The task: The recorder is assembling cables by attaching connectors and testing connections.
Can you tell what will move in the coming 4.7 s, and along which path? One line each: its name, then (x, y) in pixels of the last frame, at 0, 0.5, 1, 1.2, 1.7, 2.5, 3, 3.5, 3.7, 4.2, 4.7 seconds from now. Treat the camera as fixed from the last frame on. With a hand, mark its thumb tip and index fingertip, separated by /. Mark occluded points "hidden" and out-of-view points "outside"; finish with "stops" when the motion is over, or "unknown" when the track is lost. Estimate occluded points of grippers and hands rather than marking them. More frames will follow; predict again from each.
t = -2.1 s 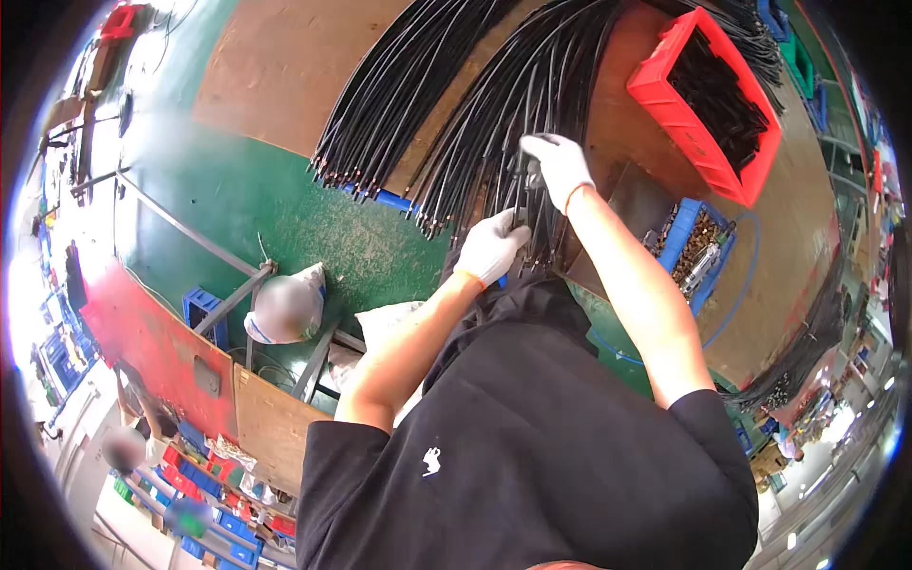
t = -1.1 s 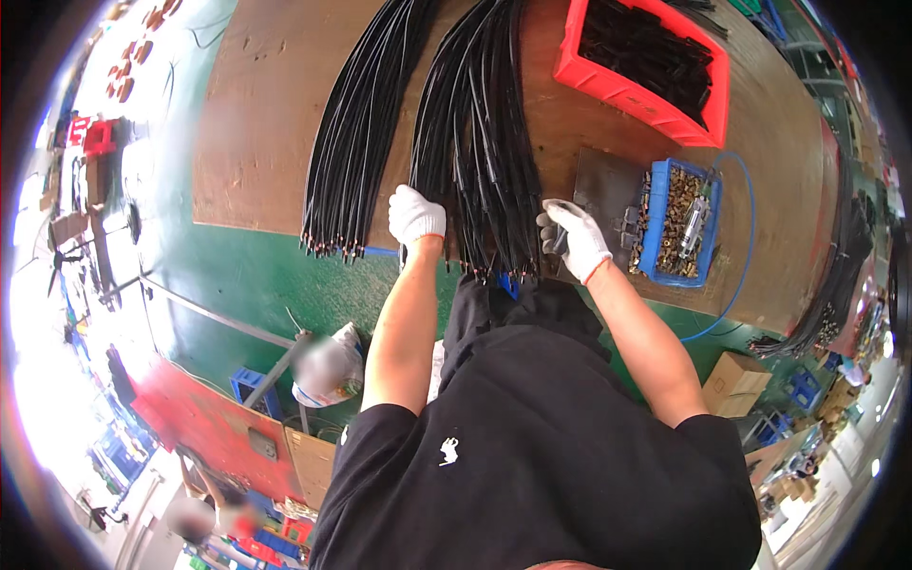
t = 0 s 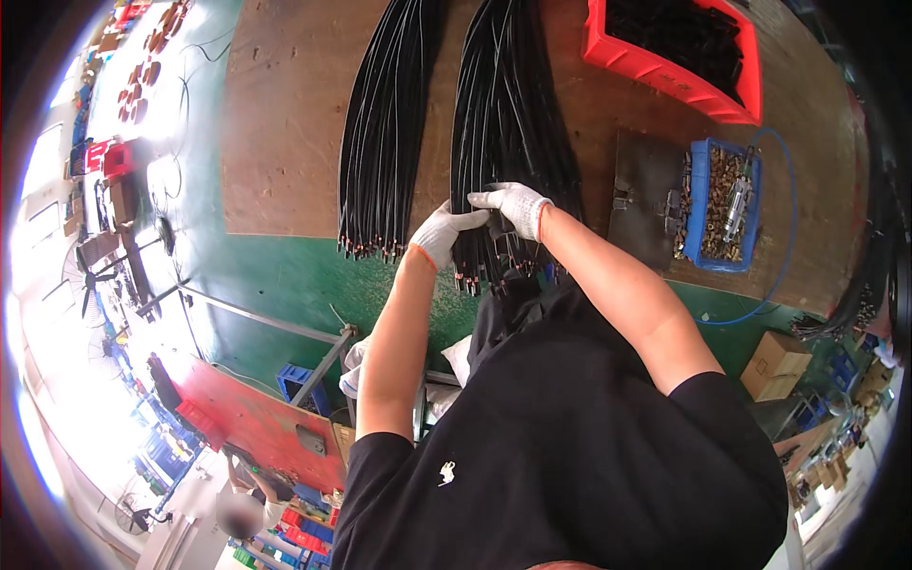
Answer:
bundle of black cables: (510, 121) (512, 128) (514, 139) (513, 138) (514, 136) (504, 128) (511, 141) (513, 142) (513, 139) (504, 114) (495, 121)
handful of black sleeves: (496, 197) (528, 236) (539, 285) (536, 292) (522, 265) (513, 229) (527, 290) (528, 289) (525, 273) hidden hidden
left hand: (487, 211)/(487, 204) (494, 216)/(500, 215) (503, 216)/(505, 212) (504, 215)/(507, 210) (502, 216)/(503, 211) (480, 216)/(484, 213) (495, 214)/(495, 207) (499, 214)/(499, 207) (501, 214)/(501, 207) (475, 213)/(474, 210) (460, 220)/(454, 212)
right hand: (474, 198)/(476, 201) (522, 247)/(518, 240) (533, 304)/(541, 279) (532, 313)/(540, 286) (511, 265)/(514, 268) (513, 224)/(507, 195) (525, 309)/(518, 279) (521, 308)/(516, 280) (515, 294)/(522, 269) (490, 162)/(503, 154) (606, 150)/(605, 151)

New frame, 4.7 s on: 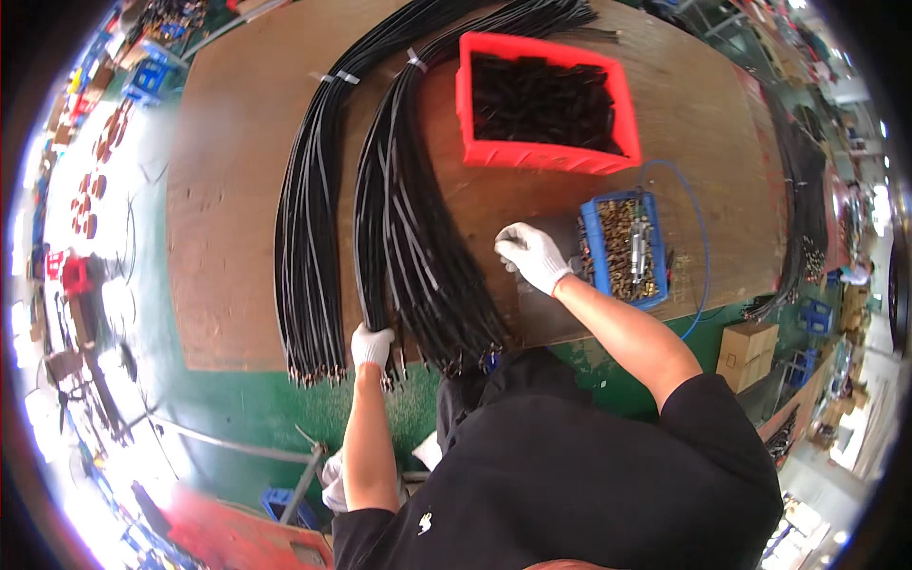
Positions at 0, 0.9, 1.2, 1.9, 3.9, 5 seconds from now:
bundle of black cables: (408, 235) (397, 222) (396, 219) (391, 225) (412, 243) (415, 243)
handful of black sleeves: hidden hidden (558, 117) (596, 104) (440, 354) (424, 336)
left hand: (393, 332)/(388, 325) (388, 343)/(385, 332) (388, 340)/(384, 327) (385, 338)/(381, 328) (409, 326)/(414, 320) (400, 316)/(406, 313)
right hand: (503, 244)/(503, 244) (582, 118)/(549, 100) (569, 131)/(555, 109) (592, 101)/(586, 99) (427, 347)/(423, 347) (411, 341)/(407, 332)

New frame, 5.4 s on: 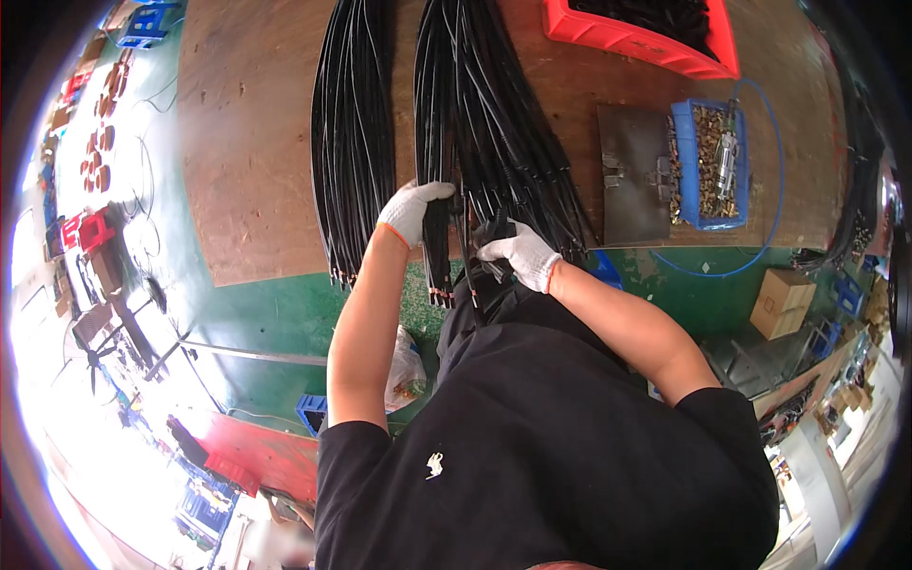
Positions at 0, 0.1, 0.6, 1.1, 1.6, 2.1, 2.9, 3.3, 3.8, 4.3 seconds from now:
bundle of black cables: (482, 114) (475, 112) (481, 124) (478, 117) (483, 117) (479, 123) (487, 136) (488, 133) (489, 125) (484, 124)
handful of black sleeves: (494, 238) (495, 243) (498, 228) (509, 185) (480, 186) (514, 220) (552, 281) (549, 284) (538, 280) (528, 251)
left hand: (453, 187)/(455, 188) (448, 175)/(448, 174) (463, 198)/(460, 189) (453, 199)/(453, 194) (459, 195)/(462, 190) (469, 202)/(470, 196) (489, 199)/(486, 186) stops
right hand: (485, 250)/(481, 235) (487, 255)/(484, 241) (484, 242)/(479, 231) (486, 200)/(486, 186) (470, 210)/(470, 189) (503, 243)/(504, 221) (542, 306)/(543, 283) (542, 312)/(542, 288) (529, 301)/(530, 280) (515, 267)/(522, 251)

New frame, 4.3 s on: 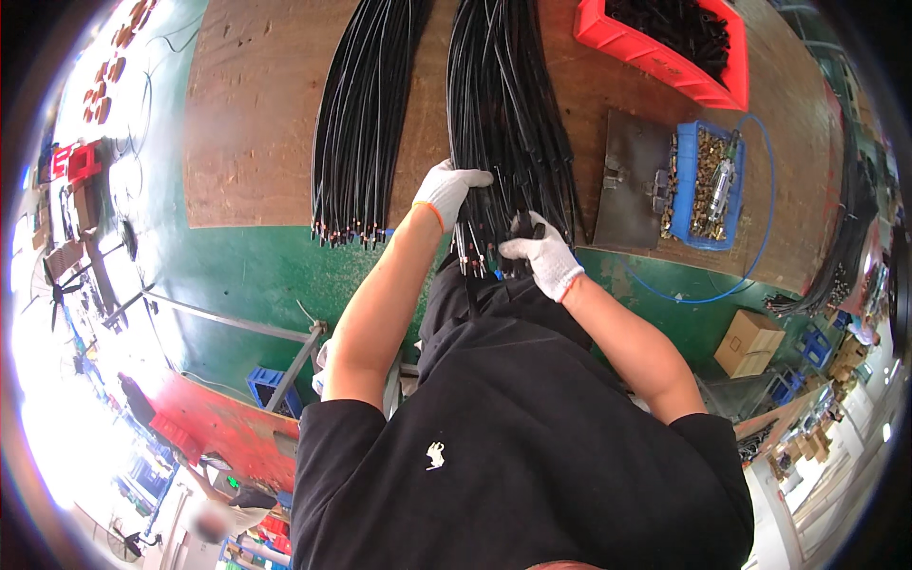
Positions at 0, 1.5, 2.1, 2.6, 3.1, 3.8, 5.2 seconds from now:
handful of black sleeves: (523, 232) (489, 165) (541, 259) (533, 251) (487, 138) (501, 152) (523, 235)
left hand: (491, 176)/(491, 165) (465, 170)/(470, 171) (492, 175)/(492, 167) (496, 176)/(495, 163) (463, 172)/(465, 171) (479, 167)/(485, 166) (490, 173)/(492, 174)
right hand: (508, 246)/(517, 232) (475, 183)/(481, 165) (526, 276)/(534, 255) (518, 267)/(526, 250) (477, 143)/(487, 134) (487, 150)/(494, 136) (506, 248)/(509, 225)

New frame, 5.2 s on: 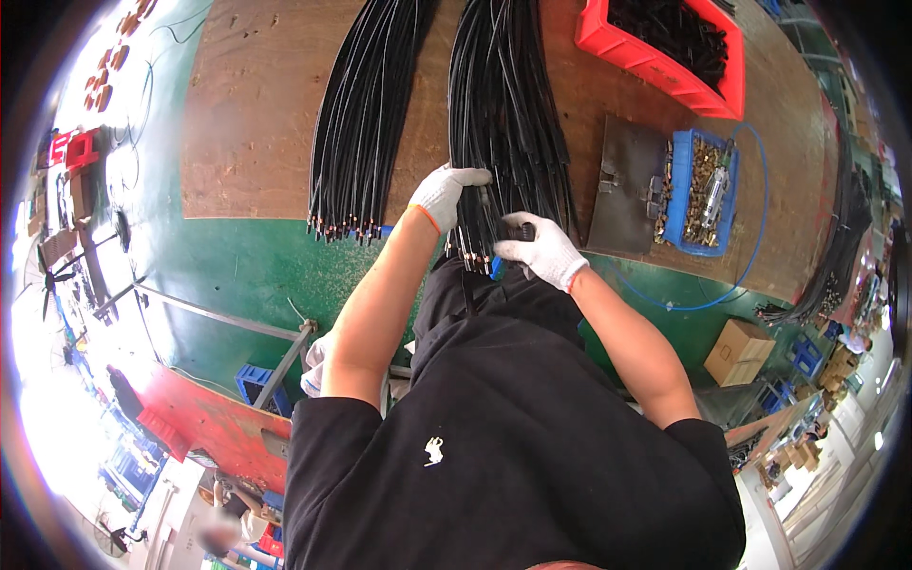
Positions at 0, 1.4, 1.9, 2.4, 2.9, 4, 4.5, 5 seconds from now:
bundle of black cables: (506, 103) (502, 101) (504, 105) (502, 96) (488, 87) (498, 98) (498, 99) (501, 107)
handful of black sleeves: (519, 235) (536, 236) (540, 268) (510, 251) hidden (519, 198) (519, 210) (493, 211)
left hand: (488, 172)/(490, 174) (482, 170)/(487, 177) (486, 170)/(487, 174) (486, 173)/(486, 175) (447, 166)/(450, 173) (437, 177)/(433, 172) (443, 174)/(440, 164) (460, 171)/(467, 172)
right hand: (502, 247)/(505, 225) (529, 248)/(524, 214) (534, 284)/(533, 267) (500, 246)/(498, 251) (473, 109)/(474, 129) (510, 204)/(505, 192) (508, 216)/(505, 205) (489, 224)/(483, 213)

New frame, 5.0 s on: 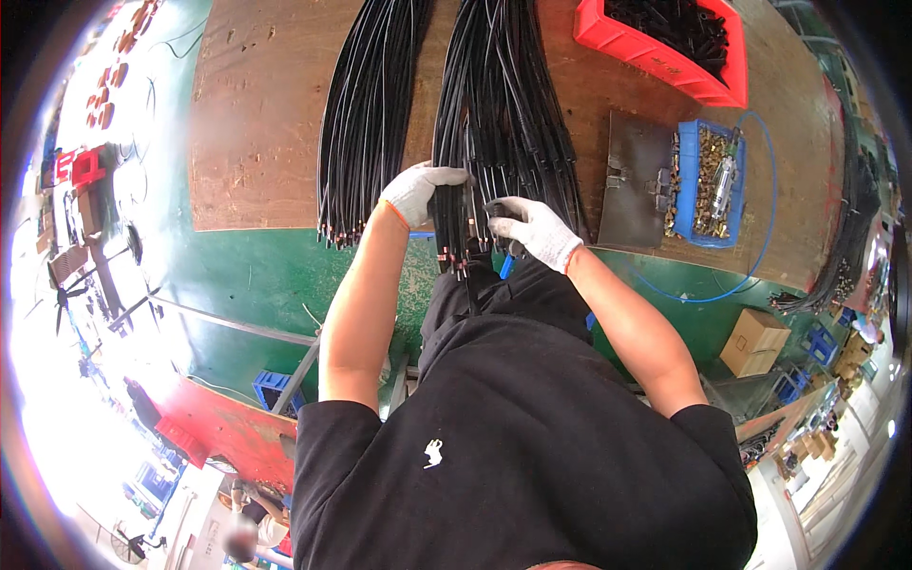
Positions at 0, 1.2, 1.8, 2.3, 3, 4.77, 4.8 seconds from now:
bundle of black cables: (502, 107) (494, 99) (490, 88) (490, 91) (503, 107) (491, 101) (491, 98)
handful of black sleeves: (500, 212) (471, 157) hidden hidden (520, 243) hidden hidden
left hand: (465, 173)/(472, 174) (443, 157)/(449, 173) (462, 184)/(462, 176) (456, 169)/(458, 177) (480, 172)/(481, 175) (456, 178)/(452, 182) (456, 177)/(452, 182)
right hand: (496, 225)/(490, 214) (457, 164)/(478, 160) (461, 123)/(477, 127) (501, 148)/(510, 124) (516, 262)/(508, 236) (586, 159)/(581, 155) (598, 153)/(594, 149)

